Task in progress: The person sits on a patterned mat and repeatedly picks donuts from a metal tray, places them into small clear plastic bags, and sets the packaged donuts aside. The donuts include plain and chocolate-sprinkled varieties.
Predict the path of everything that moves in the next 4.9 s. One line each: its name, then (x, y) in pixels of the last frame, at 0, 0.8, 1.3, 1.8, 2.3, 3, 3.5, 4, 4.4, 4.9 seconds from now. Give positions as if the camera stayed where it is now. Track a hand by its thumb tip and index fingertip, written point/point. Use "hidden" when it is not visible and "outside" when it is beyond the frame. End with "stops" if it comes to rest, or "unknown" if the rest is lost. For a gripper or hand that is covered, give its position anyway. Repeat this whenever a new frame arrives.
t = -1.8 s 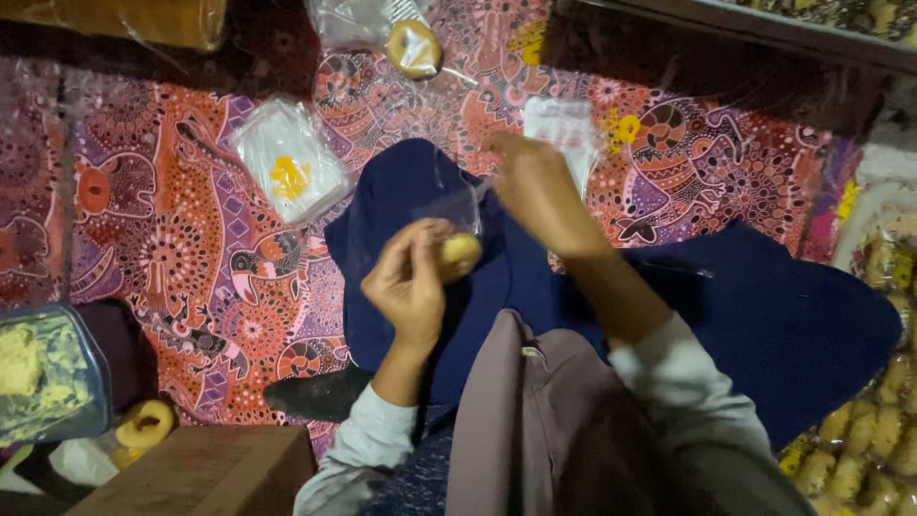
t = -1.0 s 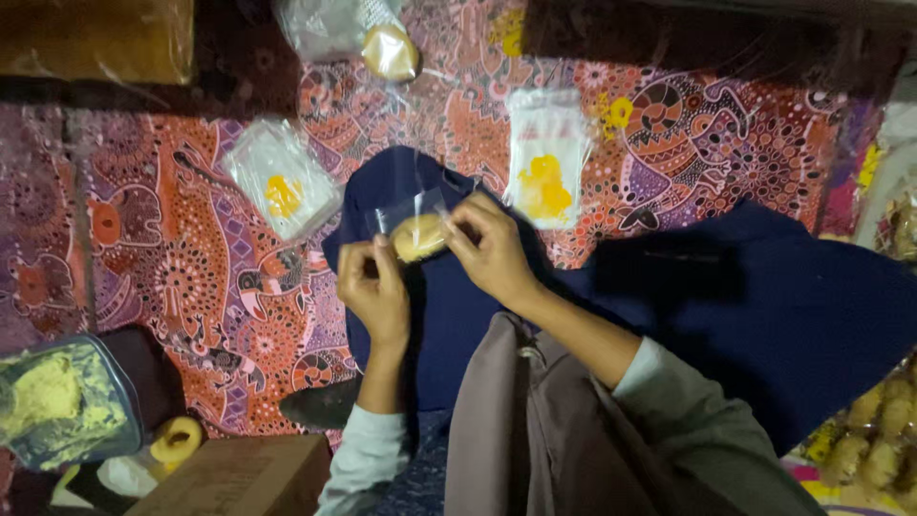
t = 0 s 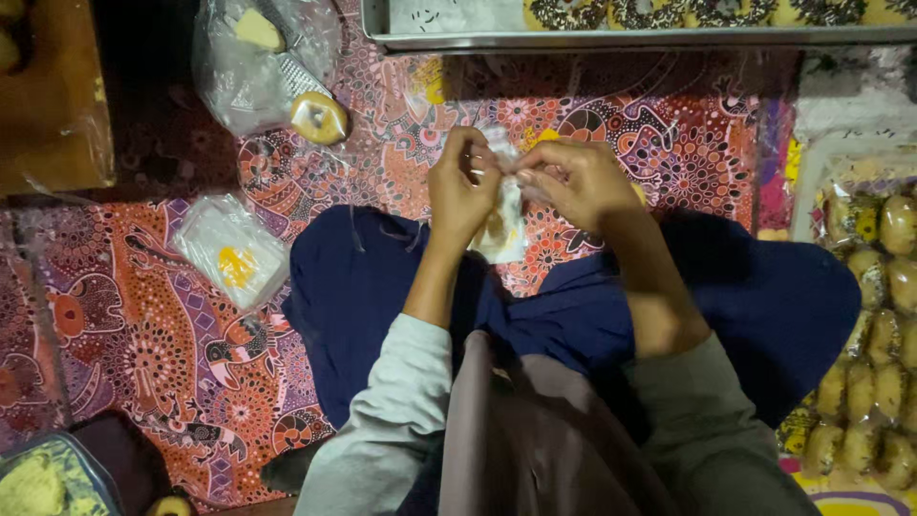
chocolate-sprinkled donut: (565, 10) (565, 10) (495, 162) (368, 173) (343, 346) (363, 310) (336, 309) (610, 174) (623, 205) (623, 205)
clear bag with yellow logo: (507, 179) (409, 110) (387, 112) (354, 183) (337, 335) (357, 302) (334, 304) (608, 176) (623, 205) (623, 205)
clear bag with yellow logo: hidden hidden hidden hidden hidden hidden hidden (481, 182) (504, 177) (512, 101)
left hand: (491, 157)/(484, 146) (372, 104)/(379, 94) (331, 116)/(369, 78) (439, 249)/(376, 197) (305, 312)/(313, 300) (277, 316)/(281, 289) (293, 318)/(305, 328) (481, 165)/(484, 145) (503, 172)/(502, 146) (518, 173)/(480, 133)
right hand: (531, 169)/(525, 161) (611, 16)/outside (499, 197)/(497, 113) (402, 205)/(386, 140) (336, 341)/(335, 328) (365, 295)/(347, 270) (355, 282)/(373, 286) (628, 140)/(631, 133) (518, 149)/(517, 137) (504, 168)/(510, 111)

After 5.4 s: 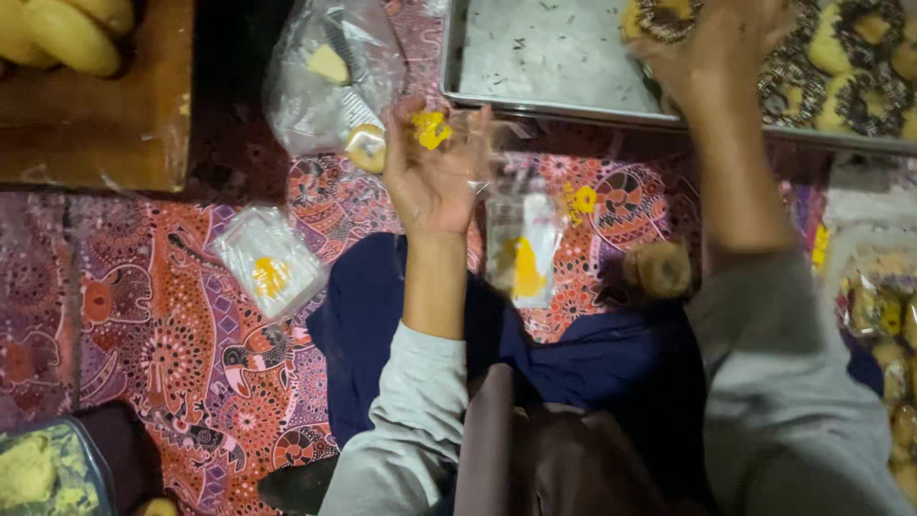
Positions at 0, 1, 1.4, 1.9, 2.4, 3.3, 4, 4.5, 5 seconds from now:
chocolate-sprinkled donut: (661, 19) (431, 214) (436, 211) (344, 379) (332, 381) (377, 317) (343, 345) (337, 357) (417, 315)
clear bag with yellow logo: (447, 139) (392, 159) (442, 194) (376, 331) (361, 336) (389, 291) (363, 325) (359, 329) (424, 305)
left hand: (393, 121)/(412, 99) (348, 166)/(381, 129) (502, 284)/(463, 223) (335, 309)/(347, 300) (329, 333)/(333, 316) (357, 294)/(368, 297) (320, 331)/(333, 338) (311, 330)/(324, 343) (399, 324)/(397, 337)
right hand: (627, 45)/outside (449, 228)/(444, 164) (467, 247)/(462, 165) (376, 344)/(380, 338) (413, 328)/(396, 275) (422, 284)/(422, 271) (388, 328)/(375, 311) (393, 323)/(394, 316) (470, 290)/(482, 254)

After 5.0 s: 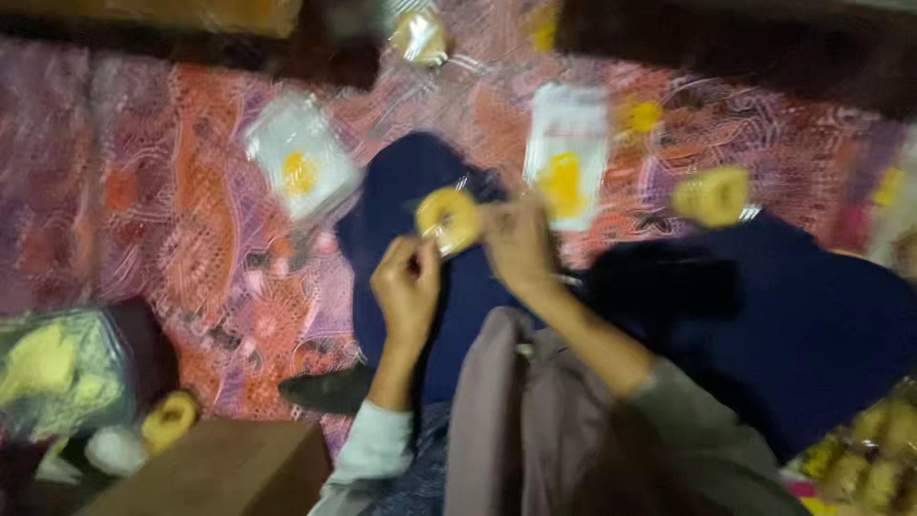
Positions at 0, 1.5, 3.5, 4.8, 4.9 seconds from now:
donut in a clear bag: (688, 199) (834, 158) hidden hidden hidden
chocolate-sprinkled donut: (721, 196) (816, 170) hidden hidden hidden
chocolate-sprinkled donut: (449, 219) (774, 180) hidden hidden hidden
clear bag with yellow logo: (721, 196) (813, 170) hidden hidden hidden
clear bag with yellow logo: (449, 219) (774, 180) hidden hidden hidden
clear bag with yellow logo: (640, 116) (640, 116) (640, 116) (715, 182) (707, 183)
left hand: (426, 233)/(423, 247) (774, 172)/(762, 138) (766, 179)/(764, 163) (758, 192)/(768, 130) (694, 166)/(695, 148)
right hand: (496, 208)/(509, 171) (817, 173)/(806, 139) outside (789, 137)/(763, 111) (793, 153)/(781, 114)

